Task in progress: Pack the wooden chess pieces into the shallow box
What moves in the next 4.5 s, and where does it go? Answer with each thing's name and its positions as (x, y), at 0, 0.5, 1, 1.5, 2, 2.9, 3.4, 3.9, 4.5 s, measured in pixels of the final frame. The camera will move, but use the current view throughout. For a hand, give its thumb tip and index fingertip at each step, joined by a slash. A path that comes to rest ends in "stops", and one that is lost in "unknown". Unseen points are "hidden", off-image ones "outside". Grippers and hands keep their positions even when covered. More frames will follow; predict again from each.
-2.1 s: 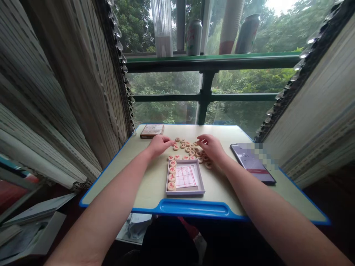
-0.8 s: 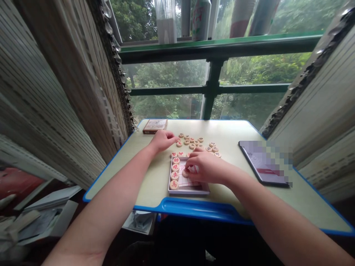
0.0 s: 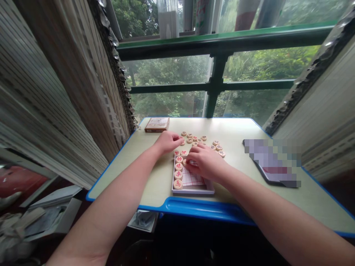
round wooden chess piece with red character: (183, 143) (183, 143) (183, 143) (183, 143) (178, 143) (188, 158) (191, 171) (191, 165) (188, 159)
left hand: (184, 140)/(178, 145) (185, 140)/(180, 146) (184, 140)/(180, 144) (181, 143)/(184, 142) (182, 145)/(182, 145) (189, 164)/(194, 155) (192, 172)/(192, 164) (191, 170)/(191, 164) (188, 165)/(188, 158)
right hand: (186, 163)/(186, 162) (188, 163)/(186, 163) (196, 152)/(191, 154) (197, 140)/(193, 138) (197, 141)/(196, 141) (201, 142)/(199, 141) stops

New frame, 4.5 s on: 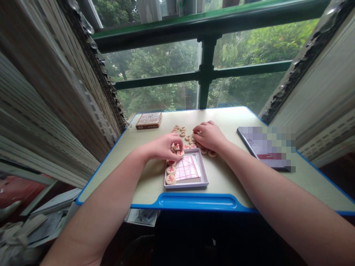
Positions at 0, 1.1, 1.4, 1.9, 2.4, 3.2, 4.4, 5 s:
round wooden chess piece with red character: hidden (195, 134) (199, 133) (193, 139) (187, 164) (183, 167) (180, 162) (178, 161)
left hand: (181, 158)/(181, 152) (183, 152)/(183, 151) (183, 156)/(182, 153) (176, 142)/(180, 142) (174, 142)/(175, 145) stops
right hand: (194, 134)/(193, 132) (193, 133)/(193, 133) (198, 130)/(197, 130) (192, 140)/(191, 140) (186, 168)/(190, 167) (185, 168)/(188, 167) (181, 163)/(187, 161) (181, 162)/(181, 162)

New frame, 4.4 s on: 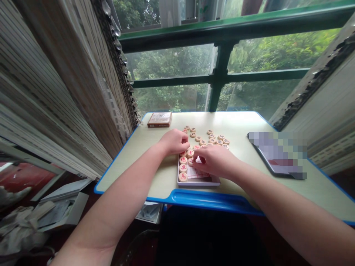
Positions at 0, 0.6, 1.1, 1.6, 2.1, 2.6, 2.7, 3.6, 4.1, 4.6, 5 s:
round wooden chess piece with red character: (204, 147) (204, 147) (204, 147) (204, 147) (204, 147) (204, 147) (204, 146) (196, 165) (194, 163) (193, 163) (193, 170)
left hand: (187, 145)/(185, 147) (186, 145)/(185, 147) (186, 146)/(184, 148) (187, 144)/(186, 147) (186, 145)/(190, 148) (186, 142)/(189, 143) (187, 142)/(188, 141) (184, 140)/(183, 138) (185, 140)/(186, 133) (185, 140)/(184, 139) (184, 140)/(184, 138)
right hand: (193, 162)/(198, 162) (193, 162)/(192, 162) (191, 162)/(191, 163) (197, 146)/(198, 151) (210, 144)/(203, 148) (202, 143)/(199, 142) (202, 143)/(199, 142) (199, 164)/(193, 163) (194, 162)/(193, 162) (193, 159)/(194, 164) (197, 171)/(194, 172)

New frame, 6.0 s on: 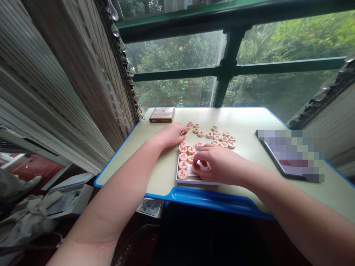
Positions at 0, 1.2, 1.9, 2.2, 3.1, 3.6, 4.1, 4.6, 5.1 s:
round wooden chess piece with red character: (196, 166) (192, 158) stops
round wooden chess piece with red character: hidden hidden (186, 135) (188, 132) (197, 138) (206, 161) (204, 165) (198, 168) (193, 166)
left hand: (187, 136)/(187, 135) (187, 137)/(187, 136) (187, 136)/(186, 138) (191, 134)/(192, 132) (191, 142)/(198, 134) (183, 137)/(187, 138) (181, 136)/(184, 137) (180, 136)/(184, 136) (178, 134)/(183, 136)
right hand: (197, 168)/(198, 169) (196, 161)/(192, 160) (193, 159)/(195, 158) (195, 153)/(197, 155) (199, 136)/(200, 140) (205, 159)/(208, 165) (208, 164)/(207, 162) (202, 169)/(206, 170) (198, 166)/(201, 165)

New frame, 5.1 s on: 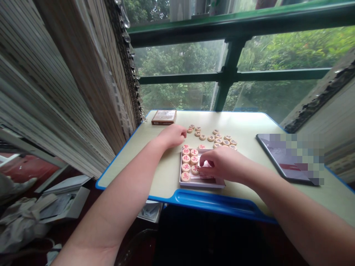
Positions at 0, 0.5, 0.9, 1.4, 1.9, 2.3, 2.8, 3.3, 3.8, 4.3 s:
round wooden chess piece with red character: (201, 147) (201, 147) (202, 146) (209, 141) (210, 142) (210, 141) (204, 139) (196, 170) (199, 170) (198, 173)
left hand: (181, 137)/(185, 139) (181, 137)/(185, 139) (190, 142)/(186, 141) (189, 137)/(182, 138) (189, 141)/(186, 140) (188, 143)/(186, 140) (188, 142)/(187, 140) (186, 140)/(185, 138) (187, 138)/(185, 138) (191, 138)/(189, 137)
right hand: (201, 169)/(204, 168) (199, 155)/(205, 158) (201, 144)/(201, 146) (209, 139)/(210, 141) (209, 140)/(210, 142) (209, 142)/(211, 142) (204, 141)/(203, 140) (198, 170)/(197, 171) (202, 175)/(198, 174) (201, 174)/(200, 171)

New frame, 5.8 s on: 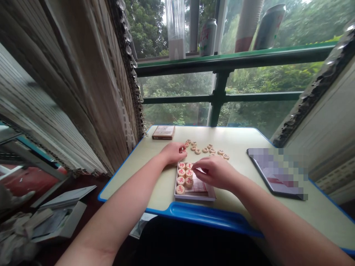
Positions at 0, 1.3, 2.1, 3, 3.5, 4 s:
round wooden chess piece with red character: (185, 147) (197, 150) (202, 185) (194, 192) (192, 192) (191, 192)
left hand: (187, 153)/(186, 152) (195, 153)/(196, 152) (195, 150)/(194, 153) (198, 154)/(194, 157) stops
right hand: (196, 169)/(194, 172) (199, 149)/(199, 148) (207, 189)/(202, 184) (200, 188)/(202, 189) (198, 189)/(201, 188) (197, 186)/(200, 185)

